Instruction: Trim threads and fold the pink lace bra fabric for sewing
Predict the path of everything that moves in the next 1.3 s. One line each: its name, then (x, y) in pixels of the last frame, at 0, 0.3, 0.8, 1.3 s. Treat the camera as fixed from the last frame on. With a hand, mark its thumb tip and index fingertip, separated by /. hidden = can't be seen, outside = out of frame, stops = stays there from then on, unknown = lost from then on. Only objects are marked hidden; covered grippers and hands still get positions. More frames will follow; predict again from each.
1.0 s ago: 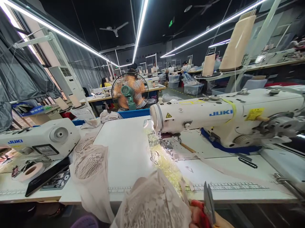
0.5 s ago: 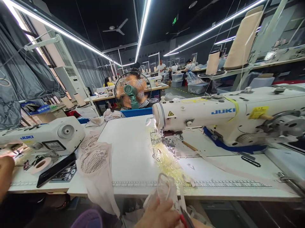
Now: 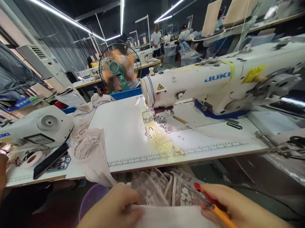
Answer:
scissors with red and orange handles: (209, 203) (200, 192) (197, 189) (189, 185)
pale pink lace bra piece: (167, 217) (177, 220) (200, 226) (199, 225)
left hand: (139, 209)/(135, 216) (144, 201)/(146, 204) (186, 203)/(181, 198) (187, 201)/(177, 198)
right hand: (202, 211)/(210, 216) (195, 196)/(207, 199) (189, 191)/(200, 194) (183, 192)/(195, 188)

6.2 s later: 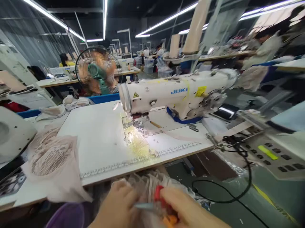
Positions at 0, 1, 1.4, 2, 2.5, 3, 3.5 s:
scissors with red and orange handles: (160, 208) hidden hidden (175, 177) (162, 174) (158, 178) (163, 205)
pale pink lace bra piece: (144, 219) (138, 215) (141, 216) (155, 217) (153, 218) (147, 222) (138, 226)
left hand: (144, 206)/(145, 203) (129, 194)/(123, 180) (135, 191)/(130, 188) (149, 199)/(145, 186) (151, 201)/(146, 192) (143, 192)/(143, 195) (123, 187)/(121, 189)

